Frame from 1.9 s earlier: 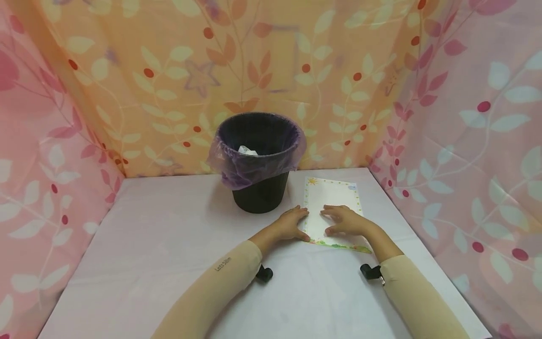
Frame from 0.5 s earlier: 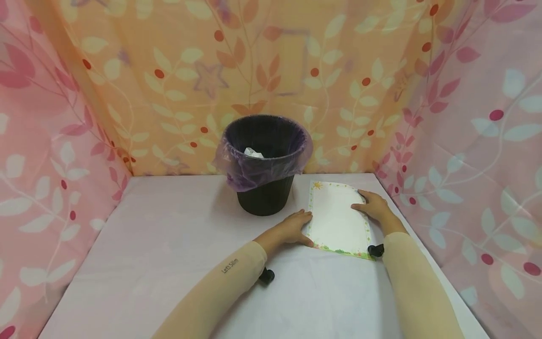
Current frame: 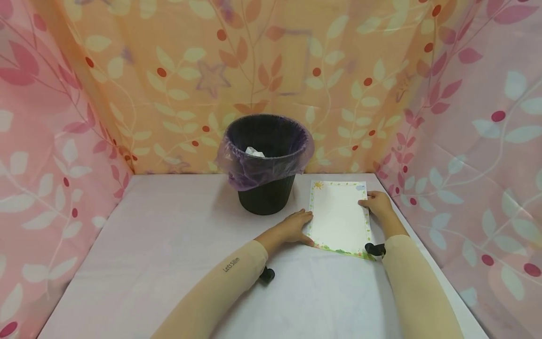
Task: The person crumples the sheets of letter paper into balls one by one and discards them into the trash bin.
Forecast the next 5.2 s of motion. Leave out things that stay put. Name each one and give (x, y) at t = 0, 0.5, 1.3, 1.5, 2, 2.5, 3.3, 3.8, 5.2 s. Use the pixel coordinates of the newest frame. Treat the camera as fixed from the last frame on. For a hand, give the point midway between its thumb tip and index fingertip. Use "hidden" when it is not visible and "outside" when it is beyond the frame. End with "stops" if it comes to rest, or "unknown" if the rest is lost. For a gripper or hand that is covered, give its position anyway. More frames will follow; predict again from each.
white letter paper with colorful border: (340, 217) (341, 213) (346, 203) (349, 200) (342, 195) (312, 197) (273, 202) (265, 204) (278, 228)
left hand: (313, 231) (312, 227) (313, 215) (313, 212) (301, 213) (269, 220) (235, 212) (236, 213) (269, 233)
right hand: (363, 198) (366, 197) (379, 188) (382, 185) (377, 179) (350, 181) (319, 184) (296, 207) (284, 236)

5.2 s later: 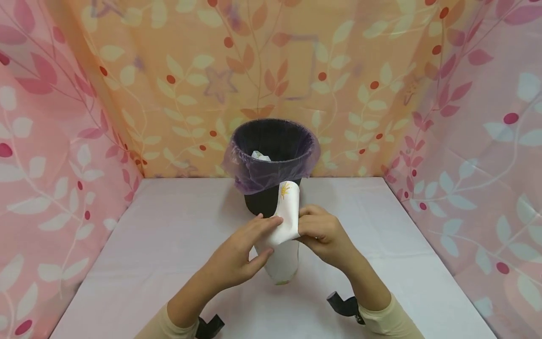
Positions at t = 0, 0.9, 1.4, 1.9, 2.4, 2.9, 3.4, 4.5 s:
white letter paper with colorful border: (282, 231) (276, 236) (271, 217) (272, 231) (272, 239) (266, 236) (281, 234) (263, 233)
left hand: (274, 237) (267, 229) (253, 223) (263, 231) (264, 233) (247, 223) (274, 234) (254, 221)
right hand: (288, 239) (272, 248) (283, 216) (271, 240) (271, 237) (277, 239) (277, 230) (266, 239)

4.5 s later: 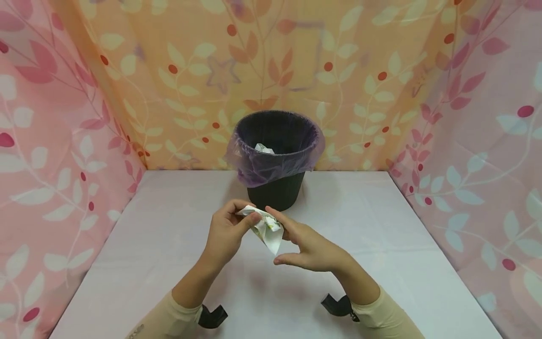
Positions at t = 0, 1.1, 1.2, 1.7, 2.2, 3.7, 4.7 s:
white letter paper with colorful border: (266, 228) (269, 226) (271, 228) (282, 229) (274, 221) (272, 213) (267, 227)
left hand: (257, 215) (259, 226) (261, 230) (281, 233) (270, 223) (269, 218) (272, 232)
right hand: (269, 234) (269, 230) (270, 231) (280, 226) (278, 227) (281, 221) (274, 238)

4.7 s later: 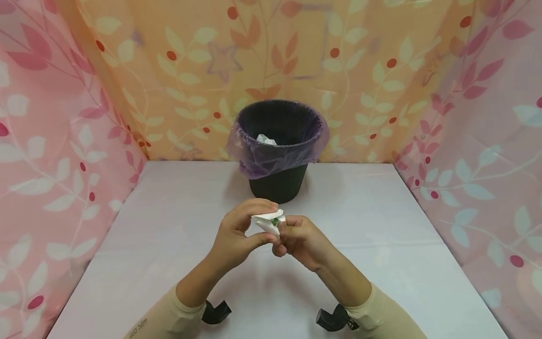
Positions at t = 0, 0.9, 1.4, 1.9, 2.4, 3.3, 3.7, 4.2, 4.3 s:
white letter paper with colorful border: (268, 222) (270, 210) (278, 224) (282, 214) (285, 224) (282, 220) (280, 221) (274, 219) (272, 220)
left hand: (273, 228) (267, 213) (269, 227) (272, 219) (273, 232) (272, 228) (278, 224) (270, 222) (268, 222)
right hand: (275, 234) (278, 218) (285, 229) (285, 214) (294, 214) (280, 223) (276, 228) (275, 224) (275, 222)

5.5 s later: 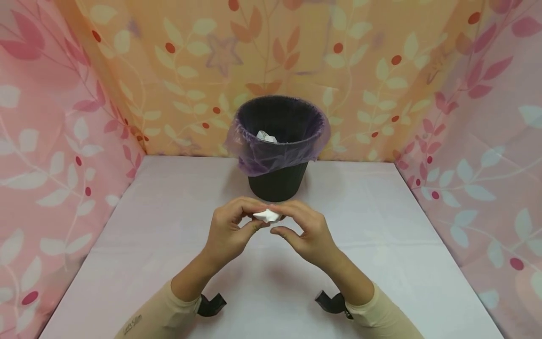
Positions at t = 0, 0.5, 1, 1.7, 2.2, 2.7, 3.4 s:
white letter paper with colorful border: (268, 217) (273, 223) (277, 216) (288, 207) (297, 197) (305, 176) (305, 130)
left hand: (266, 221) (271, 226) (262, 205) (242, 141) (243, 125) (248, 124) (248, 124)
right hand: (269, 222) (277, 230) (279, 222) (289, 213) (299, 201) (309, 180) (310, 129)

